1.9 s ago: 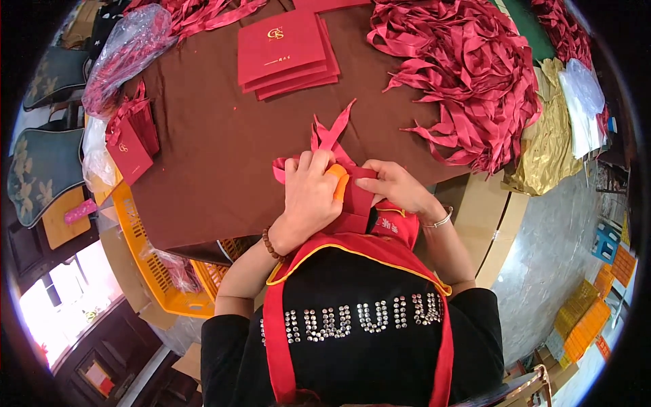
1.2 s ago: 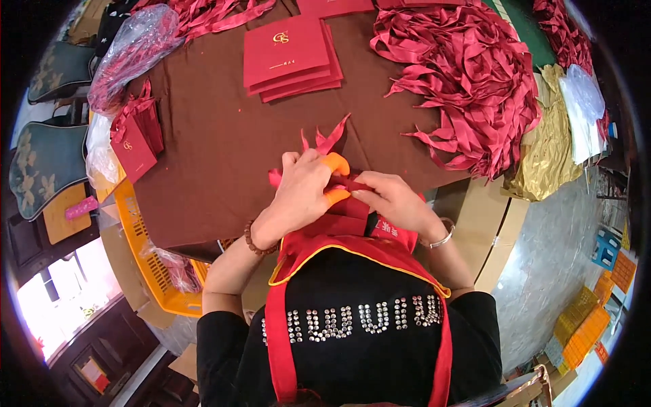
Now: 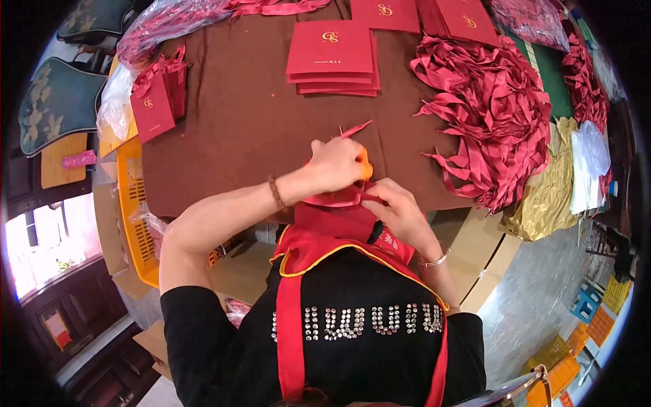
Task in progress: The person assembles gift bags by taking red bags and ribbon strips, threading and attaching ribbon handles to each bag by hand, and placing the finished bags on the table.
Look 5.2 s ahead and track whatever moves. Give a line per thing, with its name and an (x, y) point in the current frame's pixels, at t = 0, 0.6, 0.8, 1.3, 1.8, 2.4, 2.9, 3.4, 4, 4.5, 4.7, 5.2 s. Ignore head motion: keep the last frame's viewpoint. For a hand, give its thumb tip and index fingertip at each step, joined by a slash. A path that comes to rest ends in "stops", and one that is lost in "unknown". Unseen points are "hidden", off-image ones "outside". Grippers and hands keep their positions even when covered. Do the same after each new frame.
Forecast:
red gift bag with gold logo: (334, 211) (332, 202) (331, 205) (330, 205) (341, 179) (237, 150) stops
red gift bag with gold logo: (330, 47) (330, 47) (330, 47) (330, 47) (330, 47) (330, 47) (330, 47) (330, 47) (323, 47) (335, 48) (361, 78) (382, 173)
red satin ribbon: (331, 201) (331, 214) (332, 211) (338, 179) (369, 154) (225, 115) (235, 117) stops
left hand: (364, 171)/(360, 170) (355, 129)/(357, 139) (366, 162)/(354, 158) (369, 90)/(367, 103) (315, 186)/(321, 150) (241, 155)/(235, 132) (101, 317)/(71, 292) unknown
right hand: (367, 205)/(368, 195) (362, 201)/(362, 189) (360, 201)/(361, 187) (353, 210)/(360, 180) (371, 163)/(384, 148) (351, 157)/(347, 146) (374, 166)/(371, 159) (375, 93)/(375, 83) (350, 66)/(369, 48) (366, 77)/(375, 67) (390, 109)/(400, 105) (401, 184)/(414, 169)

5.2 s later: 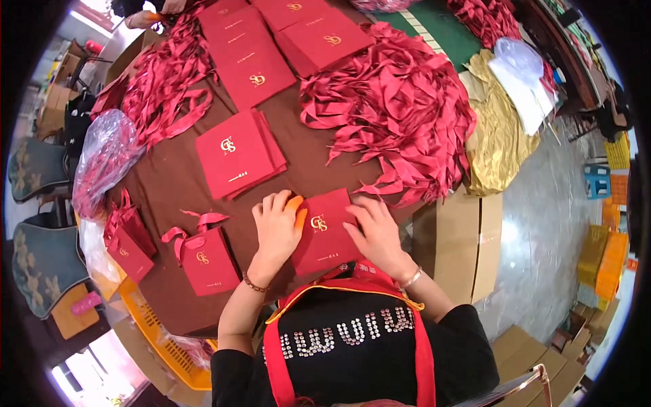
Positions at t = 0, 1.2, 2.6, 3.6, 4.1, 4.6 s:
red gift bag with gold logo: (323, 231) (305, 242) (308, 257) (308, 266) (311, 266) (304, 269)
red satin ribbon: hidden (199, 196) (254, 243) (262, 232) (265, 235) (254, 219)
left hand: (301, 209)/(297, 193) (166, 264)/(159, 221) (296, 243)/(295, 237) (301, 241)/(300, 230) (311, 252)/(312, 235) (304, 245)/(299, 232)
right hand: (346, 227)/(350, 210) (378, 121)/(374, 129) (320, 224)/(316, 220) (318, 234)/(312, 226) (320, 237)/(313, 228) (318, 241)/(311, 232)

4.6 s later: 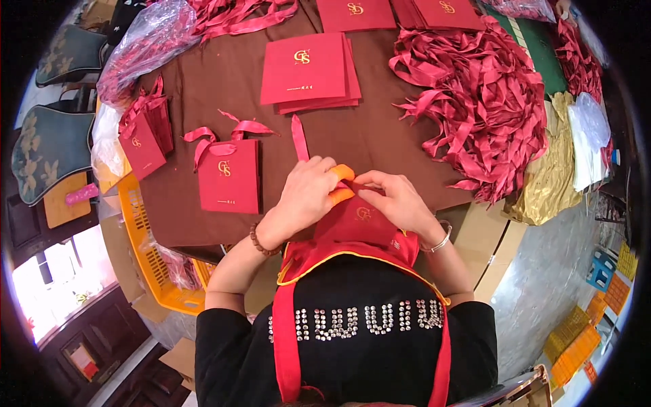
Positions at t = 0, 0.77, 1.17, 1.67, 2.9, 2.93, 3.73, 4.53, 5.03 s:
red gift bag with gold logo: (358, 217) (345, 227) (351, 212) (359, 213) (355, 202) (353, 202) (352, 208) (352, 210) (361, 220)
red satin ribbon: (301, 144) (311, 206) (316, 195) (283, 193) (354, 219) (356, 219) (336, 181) (334, 180) (305, 172)
left hand: (345, 192)/(345, 176) (346, 190)/(346, 192) (290, 153)/(308, 139) (251, 193)/(262, 181) (349, 229)/(375, 213) (348, 230)/(375, 213) (355, 203)/(356, 194) (362, 205)/(365, 199) (362, 210)/(361, 198)
right hand: (363, 193)/(358, 181) (352, 214)/(350, 206) (358, 193)/(355, 180) (389, 205)/(393, 187) (392, 200)/(392, 194) (391, 198)/(391, 192) (383, 192)/(383, 189) (381, 201)/(379, 196) (377, 208)/(378, 196)

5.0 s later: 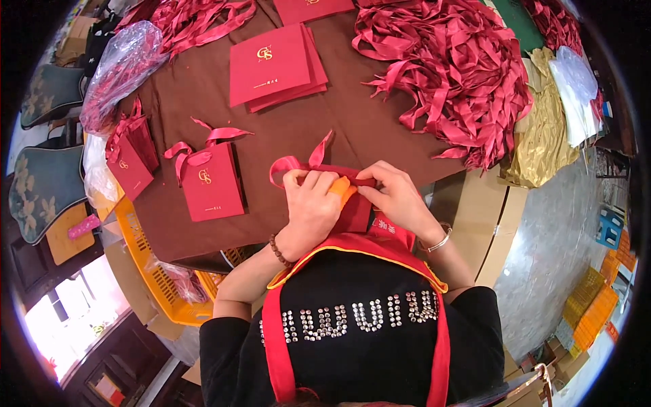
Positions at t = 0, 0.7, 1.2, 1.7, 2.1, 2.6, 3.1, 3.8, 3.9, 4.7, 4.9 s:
red gift bag with gold logo: (346, 203) (322, 207) (325, 205) (328, 205) (325, 205) (323, 206) (328, 187) stops
red satin ribbon: (285, 165) (311, 225) (319, 223) (320, 218) (320, 208) (321, 213) (339, 159) (314, 124) stops
red satin ribbon: hidden hidden hidden hidden hidden hidden hidden hidden hidden (310, 158) (325, 186)
left hand: (346, 194)/(344, 182) (328, 180)/(330, 177) (342, 175)/(342, 175) (347, 167)/(344, 165) (325, 129)/(331, 132) (351, 141)/(346, 147) (292, 123)/(300, 108) (280, 178)/(273, 160) (283, 166)/(273, 145) (283, 165)/(292, 151) (240, 154)/(250, 131)
right hand: (362, 189)/(361, 178) (352, 196)/(358, 184) (348, 190)/(355, 181) (352, 190)/(354, 182) (350, 191)/(351, 183) (350, 196)/(350, 175) (361, 179)/(364, 156) (409, 134)/(414, 112) (410, 128)/(415, 117) (332, 205)/(340, 200) (321, 225)/(333, 220)

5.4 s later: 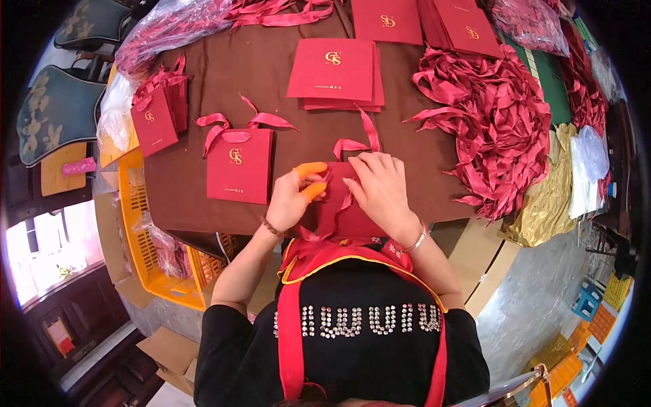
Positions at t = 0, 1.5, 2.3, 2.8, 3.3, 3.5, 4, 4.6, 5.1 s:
red gift bag with gold logo: (346, 198) (358, 216) (345, 220) (348, 220) (354, 214) stops
red satin ribbon: (361, 140) (360, 152) (372, 160) (377, 159) (368, 152) (368, 150) (376, 155) stops
red satin ribbon: (341, 209) (340, 228) (318, 226) (320, 223) (326, 211) (338, 199) (340, 200) (303, 192) (321, 206)
left hand: (321, 185)/(324, 170) (332, 200)/(334, 192) (339, 190)/(336, 188) (344, 183)/(343, 182) (329, 138)/(326, 130) (346, 237)/(342, 230) (342, 233)/(343, 231) (211, 179)/(217, 154) (267, 170)/(273, 153)
right hand: (350, 180)/(353, 162) (354, 193)/(350, 183) (349, 203)/(349, 195) (354, 199)/(354, 192) (353, 191)/(353, 178) (364, 184)/(364, 172) (381, 201)/(386, 186) (383, 201)/(391, 186) (387, 204)/(400, 191)

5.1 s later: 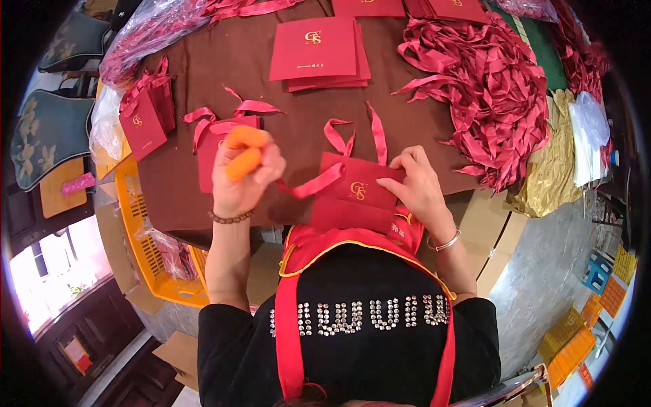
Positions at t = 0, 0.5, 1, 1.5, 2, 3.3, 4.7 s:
red gift bag with gold logo: (356, 193) (357, 195) (355, 197) (358, 196) (359, 195) (368, 203) (369, 205)
red satin ribbon: (310, 185) (319, 183) (326, 184) (298, 175) (297, 172) (305, 182) (305, 181)
left hand: (251, 154)/(255, 135) (247, 160)/(267, 142) (298, 167)/(313, 162) (349, 182)/(353, 173) (351, 178)/(351, 170) (361, 187)/(359, 180) (364, 185)/(364, 181)
right hand: (384, 180)/(397, 166) (388, 184)/(400, 173) (386, 188)/(398, 175) (380, 186)/(382, 178) (383, 178)/(380, 175) (383, 187)/(386, 177) (382, 188)/(386, 177)

